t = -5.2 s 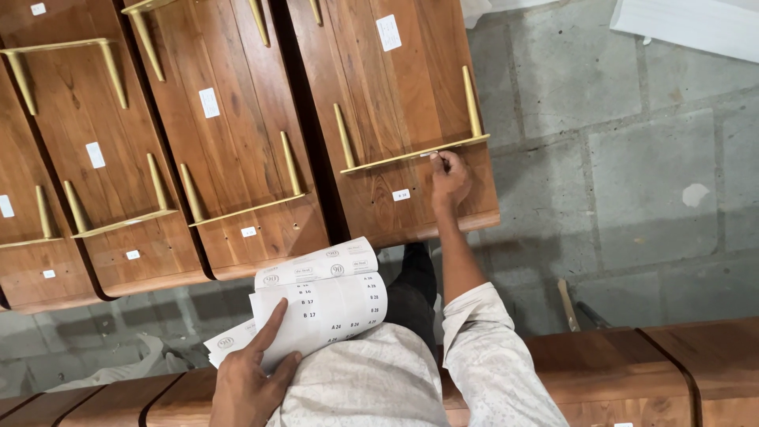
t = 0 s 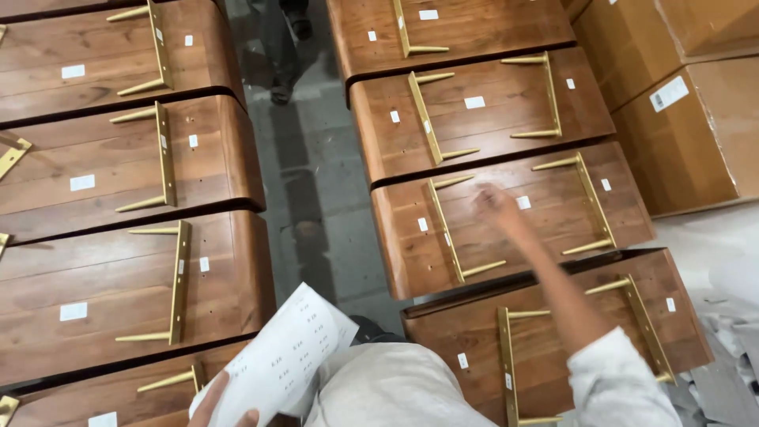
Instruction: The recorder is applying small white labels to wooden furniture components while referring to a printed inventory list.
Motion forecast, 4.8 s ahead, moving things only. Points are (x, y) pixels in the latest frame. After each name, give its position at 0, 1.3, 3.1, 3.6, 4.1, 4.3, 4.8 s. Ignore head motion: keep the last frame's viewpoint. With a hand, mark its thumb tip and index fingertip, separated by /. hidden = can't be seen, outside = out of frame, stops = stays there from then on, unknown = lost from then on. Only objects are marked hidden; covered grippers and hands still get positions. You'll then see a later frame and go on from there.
printed white label sheets: (282, 356) (107, 12) outside outside outside outside outside
left hand: (249, 394)/(224, 364) (94, 43)/(70, 23) outside outside outside outside outside
right hand: (475, 208)/(478, 196) (275, 78)/(275, 78) unknown

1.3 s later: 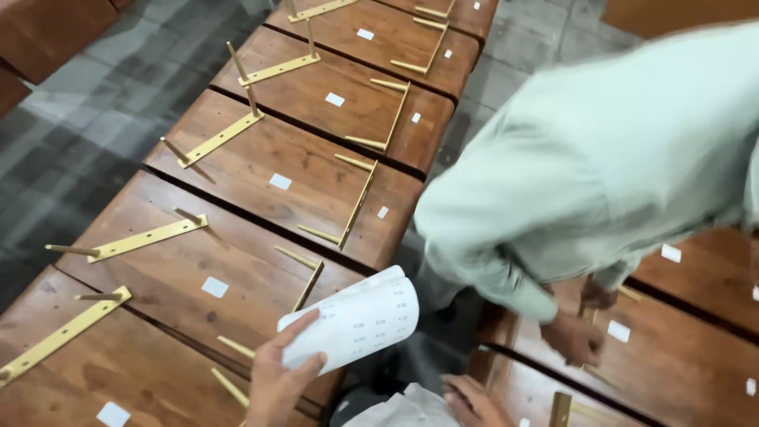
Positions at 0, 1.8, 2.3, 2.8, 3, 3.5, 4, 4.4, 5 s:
printed white label sheets: (353, 320) (533, 70) (607, 24) outside (588, 24) outside outside outside outside
left hand: (323, 355)/(317, 311) (512, 107)/(520, 79) (576, 45)/(589, 33) outside outside outside outside outside outside

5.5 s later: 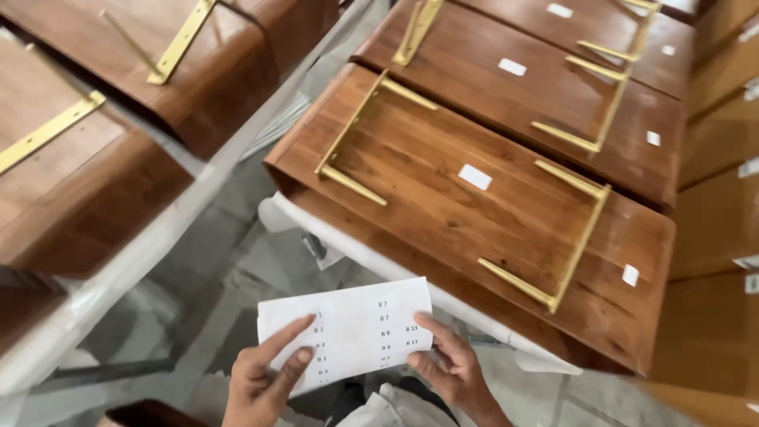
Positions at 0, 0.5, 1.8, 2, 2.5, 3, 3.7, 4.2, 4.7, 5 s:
printed white label sheets: (346, 334) (456, 341) outside outside outside outside outside outside outside outside
left hand: (310, 358)/(311, 327) (426, 329)/(441, 308) outside outside outside outside outside outside outside outside
right hand: (416, 363)/(418, 322) (488, 392)/(488, 370) outside outside outside outside outside outside outside outside

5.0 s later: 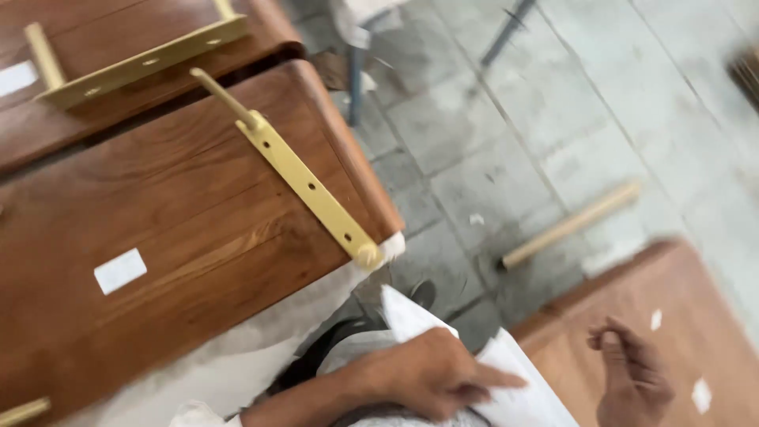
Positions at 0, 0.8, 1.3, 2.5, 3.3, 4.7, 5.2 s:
printed white label sheets: (486, 374) (531, 106) (512, 44) hidden (504, 310) (446, 150) (453, 157)
brass two-leg bracket: (311, 187) (311, 187) (346, 195) (293, 190) stops
left hand: (475, 393)/(519, 379) (557, 127)/(560, 83) (532, 69)/(506, 59) unknown
right hand: (604, 335)/(605, 323) (363, 61)/(327, 49) (231, 134)/(238, 141) (382, 205)/(333, 197) (436, 194)/(415, 215) (441, 132)/(426, 137) (440, 134)/(427, 137)

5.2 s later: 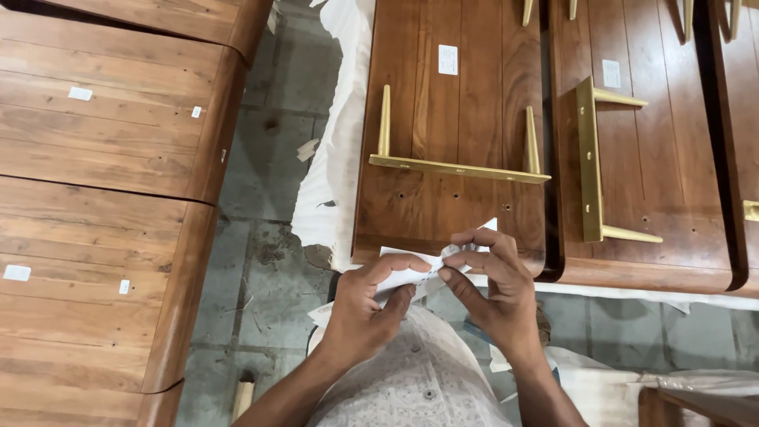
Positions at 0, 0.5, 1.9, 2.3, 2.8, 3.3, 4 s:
printed white label sheets: (415, 273) (401, 270) (305, 257) (311, 254) (311, 247) (331, 244) (391, 243)
small white code label: (448, 251) hidden (467, 203) stops
left hand: (407, 290)/(425, 266) (400, 288)/(399, 256) (286, 279)/(248, 239) (289, 274)/(256, 233) (287, 265)/(261, 222) (300, 259)/(284, 213) (360, 258)/(369, 238)
right hand: (440, 277)/(446, 257) (422, 278)/(415, 259) (468, 201)/(469, 187) (483, 197)/(495, 190) (479, 208)/(477, 208) (476, 220)/(477, 213) (400, 254)/(401, 227)

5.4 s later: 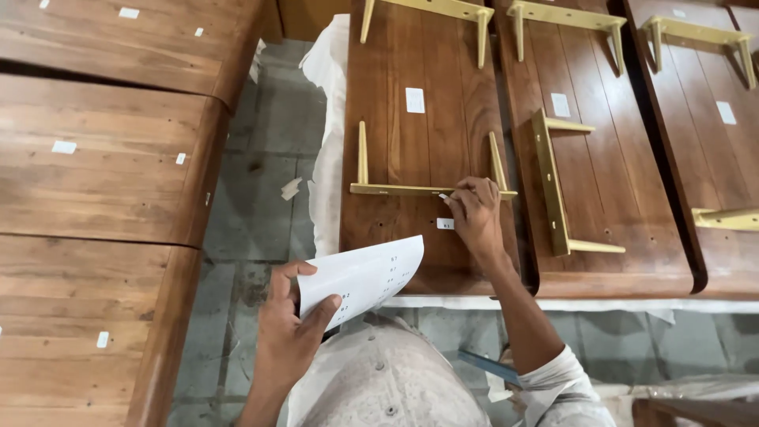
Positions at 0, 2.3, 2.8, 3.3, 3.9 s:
printed white label sheets: (359, 279) hidden hidden (485, 367) (409, 409)

